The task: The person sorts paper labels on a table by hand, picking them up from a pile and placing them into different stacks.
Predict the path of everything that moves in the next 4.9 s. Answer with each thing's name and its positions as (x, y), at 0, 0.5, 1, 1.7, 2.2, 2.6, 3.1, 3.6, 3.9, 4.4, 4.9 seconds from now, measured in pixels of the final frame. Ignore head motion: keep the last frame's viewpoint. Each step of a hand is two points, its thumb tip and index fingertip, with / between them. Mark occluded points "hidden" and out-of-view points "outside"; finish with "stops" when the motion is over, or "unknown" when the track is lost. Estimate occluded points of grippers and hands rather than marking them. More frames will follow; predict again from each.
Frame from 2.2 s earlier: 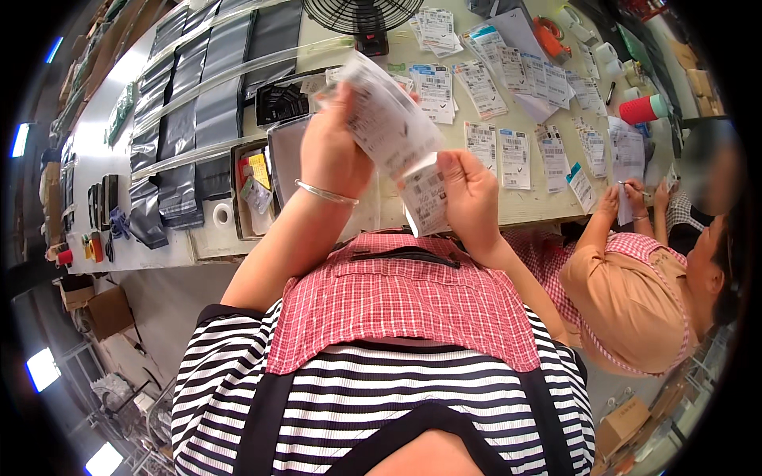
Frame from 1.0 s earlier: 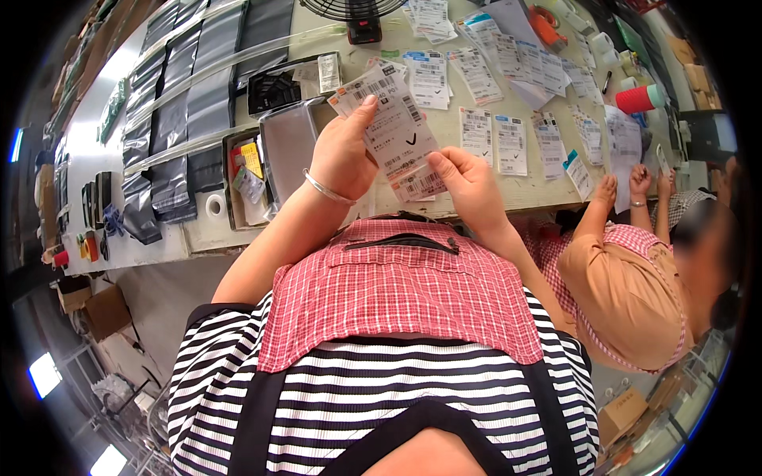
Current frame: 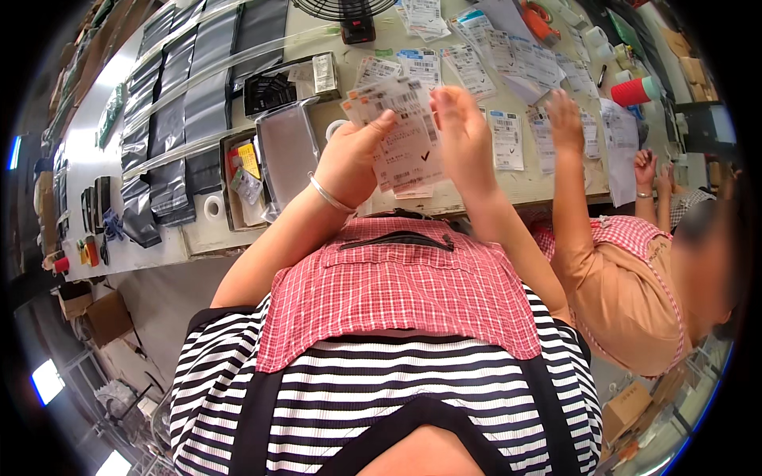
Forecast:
bunch of white shipping labels: (387, 129) (379, 117) (384, 121) (421, 128) (382, 86) (371, 81) stops
folded strip of shipping labels: (414, 155) (417, 173) (445, 132) (460, 141) (468, 138) (474, 138) (418, 139) (418, 147) (404, 146) (400, 170) (412, 185)
bunch of white shipping labels: hidden hidden hidden hidden hidden hidden hidden (382, 122) (378, 124) (368, 116) (370, 119)
left hand: (386, 110)/(405, 118) (364, 98)/(386, 99) (379, 102)/(397, 108) (417, 126)/(411, 125) (376, 87)/(363, 76) (377, 60)/(358, 46) (377, 57)/(417, 68) (394, 125)/(410, 130) (375, 107)/(402, 125) (358, 98)/(391, 97) (350, 101)/(376, 97)
right hand: (442, 95)/(432, 96) (437, 157)/(430, 165) (478, 141)/(460, 147) (489, 155)/(475, 157) (495, 151)/(478, 153) (502, 151)/(486, 152) (444, 134)/(436, 147) (442, 94)/(430, 107) (426, 104)/(419, 122) (415, 155)/(410, 162) (426, 148)/(419, 160)

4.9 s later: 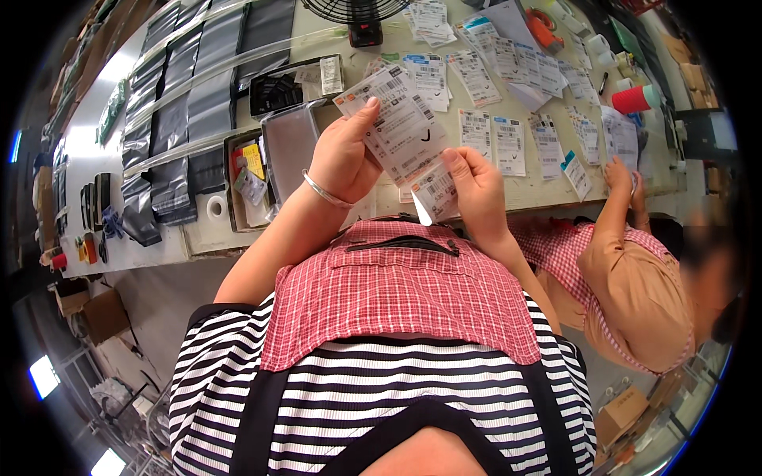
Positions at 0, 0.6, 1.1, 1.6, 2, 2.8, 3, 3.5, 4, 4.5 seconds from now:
folded strip of shipping labels: (432, 193) (428, 192) (432, 167) (417, 166) (425, 190) (424, 178) (423, 185) (434, 185) (422, 156) (429, 192)
bunch of white shipping labels: (391, 121) (387, 121) (361, 105) (385, 121) (379, 116) (389, 124) (390, 121) (349, 103) (397, 131) (391, 121)
left hand: (370, 101)/(396, 98) (377, 100)/(409, 104) (357, 89)/(383, 96) (378, 103)/(408, 108) (357, 94)/(390, 86) (379, 108)/(409, 109) (377, 101)/(411, 102) (342, 88)/(373, 85) (395, 114)/(419, 123) (379, 103)/(409, 106)
right hand: (448, 154)/(440, 167) (439, 156)/(433, 171) (459, 128)/(450, 135) (442, 139)/(430, 151) (445, 156)/(432, 170) (449, 147)/(436, 161) (443, 165)/(431, 175) (466, 148)/(450, 158) (446, 130)/(438, 151) (442, 161)/(436, 179)

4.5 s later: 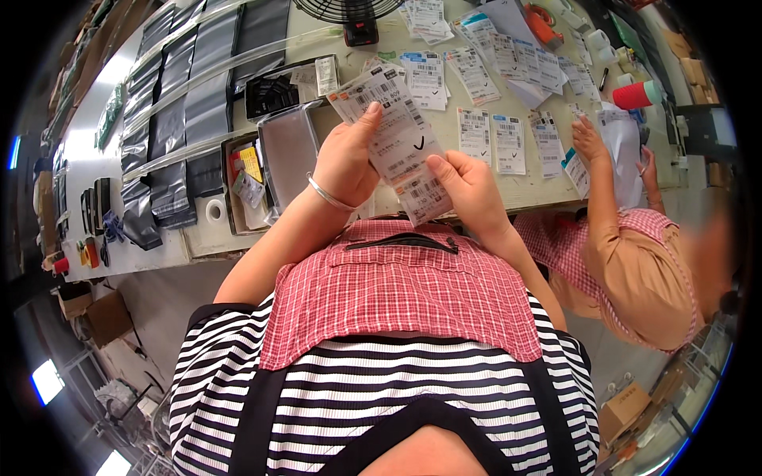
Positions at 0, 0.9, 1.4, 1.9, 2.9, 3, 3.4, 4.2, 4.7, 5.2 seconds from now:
folded strip of shipping labels: (421, 190) (419, 153) (420, 192) (430, 158) (430, 165) (430, 162) (418, 187) (426, 159) (428, 194) (430, 162)
bunch of white shipping labels: (383, 121) (394, 133) (381, 120) (399, 139) (389, 130) (397, 133) (381, 123) (401, 134) (377, 118) (407, 131)
left hand: (371, 104)/(400, 106) (395, 121)/(415, 134) (365, 103)/(397, 100) (410, 142)/(420, 144) (396, 125)/(406, 138) (407, 124)/(424, 149) (368, 108)/(396, 107) (411, 129)/(424, 146) (350, 101)/(371, 93) (415, 128)/(427, 146)
right hand: (434, 160)/(429, 177) (442, 115)/(434, 136) (436, 160)/(426, 174) (449, 114)/(441, 130) (454, 122)/(439, 134) (447, 116)/(437, 131) (437, 163)/(429, 179) (443, 114)/(438, 131) (445, 159)/(431, 174) (450, 109)/(442, 132)

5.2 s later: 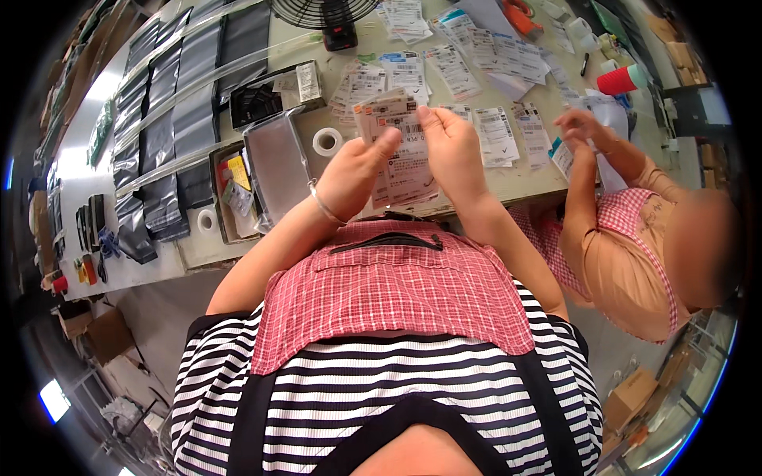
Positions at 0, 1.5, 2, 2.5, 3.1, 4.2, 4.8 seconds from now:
folded strip of shipping labels: (407, 161) (395, 169) (412, 177) (396, 165) (411, 183) (404, 191) (411, 155)
bunch of white shipping labels: (383, 133) (364, 129) (324, 112) (366, 130) (318, 113) (356, 123) (380, 135)
left hand: (389, 130)/(404, 146) (358, 120)/(382, 126) (320, 102)/(342, 98) (360, 119)/(383, 127) (308, 101)/(330, 100) (336, 107)/(362, 106) (389, 130)/(401, 148)
right hand: (423, 108)/(418, 131) (414, 137)/(409, 156) (438, 140)/(425, 155) (414, 133)/(406, 148) (436, 143)/(421, 155) (414, 158)/(404, 172) (425, 107)/(417, 118)

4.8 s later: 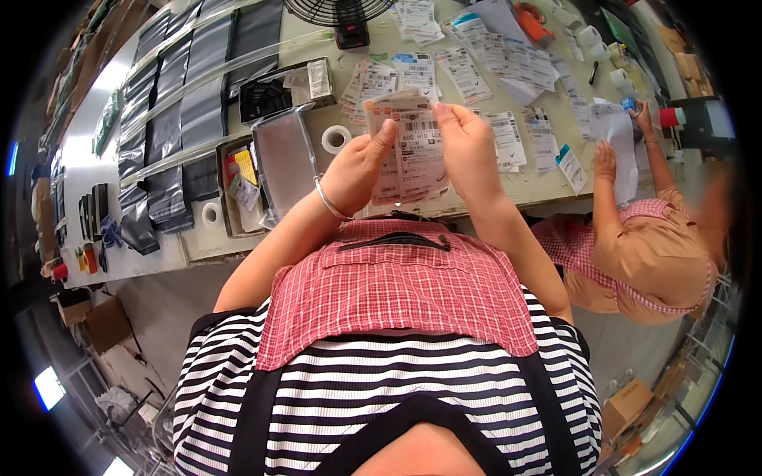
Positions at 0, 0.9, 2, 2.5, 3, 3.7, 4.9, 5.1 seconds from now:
folded strip of shipping labels: (420, 155) (415, 186) (418, 189) (415, 158) (414, 195) (414, 157) (417, 154) (405, 162)
bunch of white shipping labels: (391, 133) (338, 113) (352, 112) (392, 134) (371, 121) (389, 133) (390, 132) (381, 126)
left hand: (400, 128)/(411, 147) (324, 103)/(352, 95) (337, 96)/(359, 91) (403, 128)/(416, 149) (357, 107)/(381, 102) (399, 127)/(415, 143) (401, 128)/(416, 145) (375, 115)/(397, 126)
right hand: (437, 108)/(428, 118) (436, 152)/(422, 161) (438, 154)/(421, 168) (430, 111)/(421, 123) (426, 163)/(414, 177) (431, 110)/(422, 124) (436, 104)/(422, 110) (432, 129)/(417, 145)

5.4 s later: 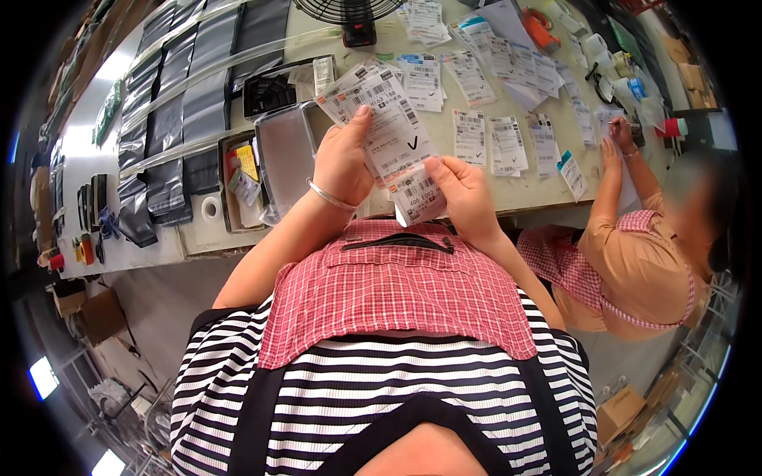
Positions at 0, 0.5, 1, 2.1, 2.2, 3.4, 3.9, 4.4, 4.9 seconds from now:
folded strip of shipping labels: (418, 195) (420, 160) (408, 189) (411, 192) (411, 193) (410, 188) (425, 156) (420, 157) (412, 189)
bunch of white shipping labels: (379, 120) (393, 127) (369, 119) (369, 119) (369, 119) (380, 120) (382, 129) (392, 133) (373, 118)
left hand: (360, 104)/(383, 106) (400, 131)/(412, 144) (355, 104)/(380, 101) (351, 105)/(375, 100) (350, 104)/(373, 98) (363, 103)/(390, 110) (384, 120)/(399, 139) (409, 132)/(418, 150) (362, 108)/(386, 105)
right hand: (434, 162)/(418, 174) (440, 112)/(428, 124) (425, 166)/(412, 177) (424, 160)/(412, 176) (424, 160)/(412, 175) (426, 165)/(410, 176) (448, 108)/(434, 117) (433, 98)/(429, 111) (426, 156)/(413, 169)

